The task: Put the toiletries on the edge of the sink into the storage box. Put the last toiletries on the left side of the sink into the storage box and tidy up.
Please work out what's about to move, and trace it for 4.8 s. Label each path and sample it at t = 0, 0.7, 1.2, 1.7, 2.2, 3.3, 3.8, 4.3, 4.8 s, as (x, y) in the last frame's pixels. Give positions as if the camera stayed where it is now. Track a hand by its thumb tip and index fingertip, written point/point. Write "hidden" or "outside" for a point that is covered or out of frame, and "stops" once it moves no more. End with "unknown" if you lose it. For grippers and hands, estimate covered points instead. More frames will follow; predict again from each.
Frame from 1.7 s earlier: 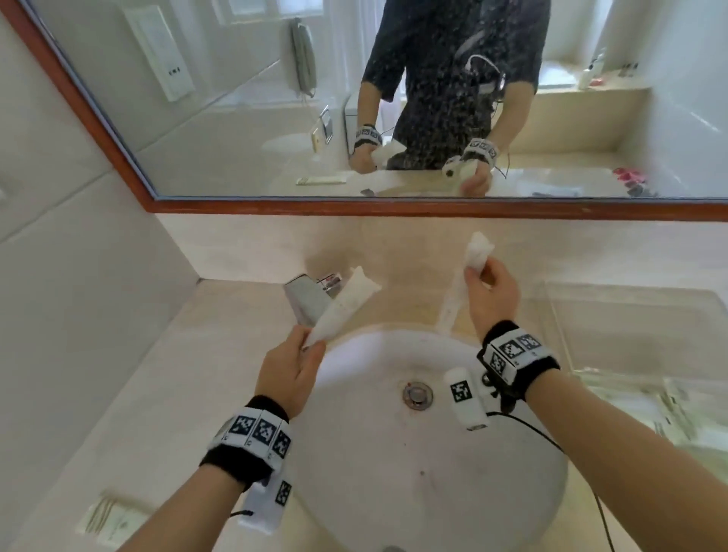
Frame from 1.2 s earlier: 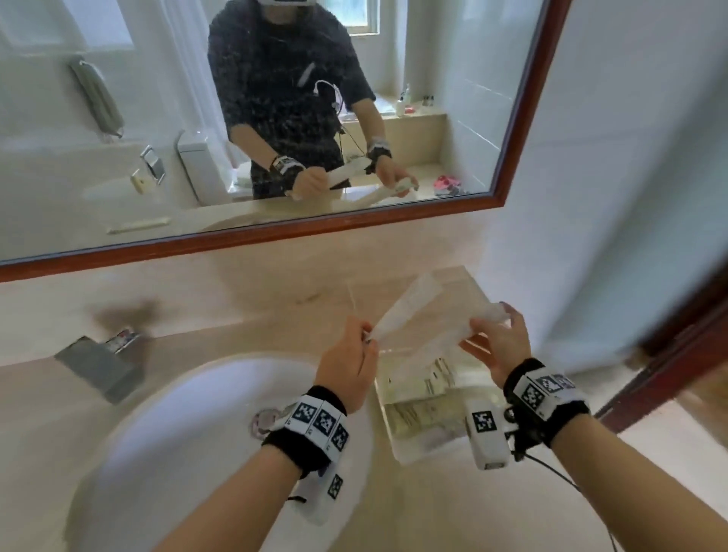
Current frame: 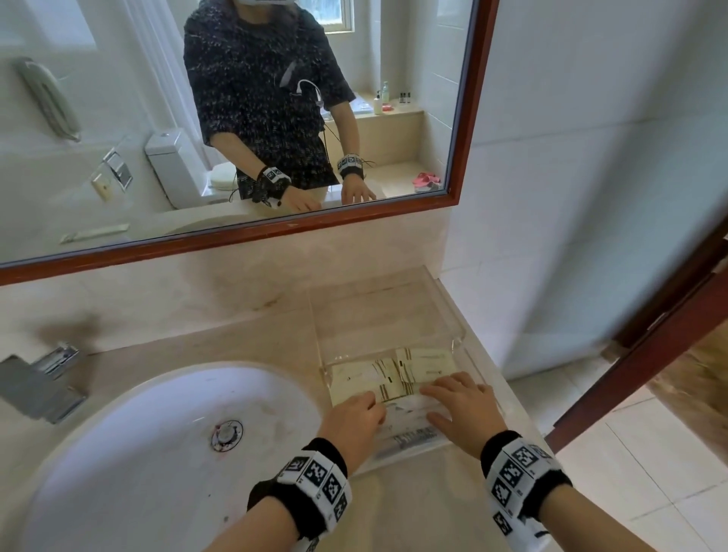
long white translucent packet: (407, 434) (381, 447) hidden hidden hidden hidden hidden hidden hidden
long cream striped packet: outside outside outside outside hidden (407, 397) (409, 404) (421, 404) (411, 397)
left hand: (373, 413)/(383, 407) (345, 428)/(355, 416) outside outside outside (372, 403)/(367, 394) (386, 426)/(388, 419) (418, 449)/(416, 445) (389, 430)/(391, 433)
right hand: (426, 409)/(416, 384) (378, 391)/(374, 383) (51, 531)/(49, 528) outside outside (439, 381)/(447, 371) (432, 385)/(436, 383) (430, 392)/(435, 389) (429, 394)/(435, 390)

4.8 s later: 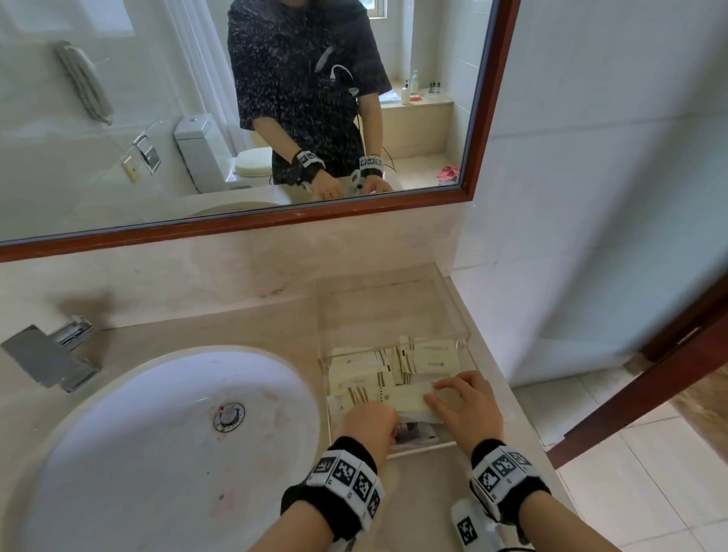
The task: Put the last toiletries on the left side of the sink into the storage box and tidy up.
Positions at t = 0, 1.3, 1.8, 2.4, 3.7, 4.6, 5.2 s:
long cream striped packet: (403, 397) (405, 402) (407, 401) (384, 408) stops
left hand: (383, 427)/(385, 431) (399, 449)/(392, 412) (397, 455)/(389, 419) (394, 386)/(392, 363) (403, 374)/(400, 366) (404, 382)/(401, 362) (354, 390)/(347, 366)
right hand: (426, 395)/(434, 391) (423, 398)/(427, 392) (422, 397)/(430, 388) (407, 376)/(402, 352) (430, 362)/(431, 353) (433, 362)/(436, 359) (386, 366)/(377, 361)

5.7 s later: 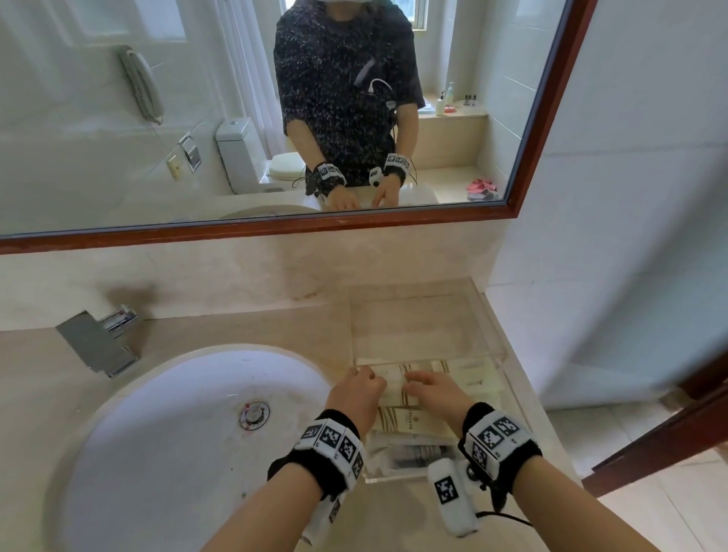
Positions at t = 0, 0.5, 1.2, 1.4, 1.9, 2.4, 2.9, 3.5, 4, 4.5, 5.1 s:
long white translucent packet: (412, 455) (412, 455) (412, 455) (412, 455) (412, 455) (412, 455) (412, 455) (429, 462) (428, 459) (452, 451) (452, 451)
left hand: (366, 390)/(379, 381) (374, 396)/(391, 363) (389, 402)/(390, 383) (386, 399)/(391, 381) (384, 398)/(391, 388) (394, 440)/(393, 412) (388, 427)/(411, 414) (400, 459)/(400, 461) (387, 450)/(383, 455) (393, 429)/(384, 434) (415, 407)/(416, 391)
right hand: (402, 385)/(404, 375) (406, 383)/(413, 370) (416, 383)/(421, 370) (418, 389)/(409, 385) (411, 393)/(397, 383) (426, 443)/(415, 404) (438, 431)/(428, 416) (452, 457)/(457, 452) (447, 460)/(454, 448) (447, 422)/(457, 433) (482, 385)/(484, 376)

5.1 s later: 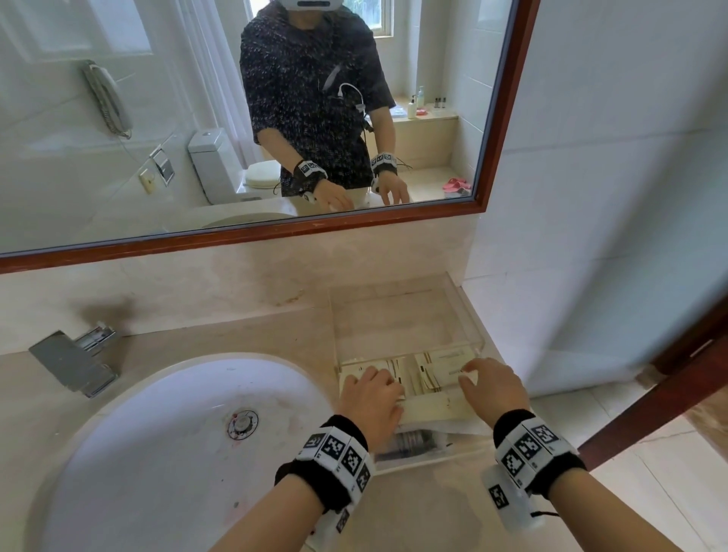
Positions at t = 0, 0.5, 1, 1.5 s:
left hand: (399, 400)/(399, 384) (434, 385)/(418, 363) (440, 388)/(418, 386) (438, 387)/(415, 385)

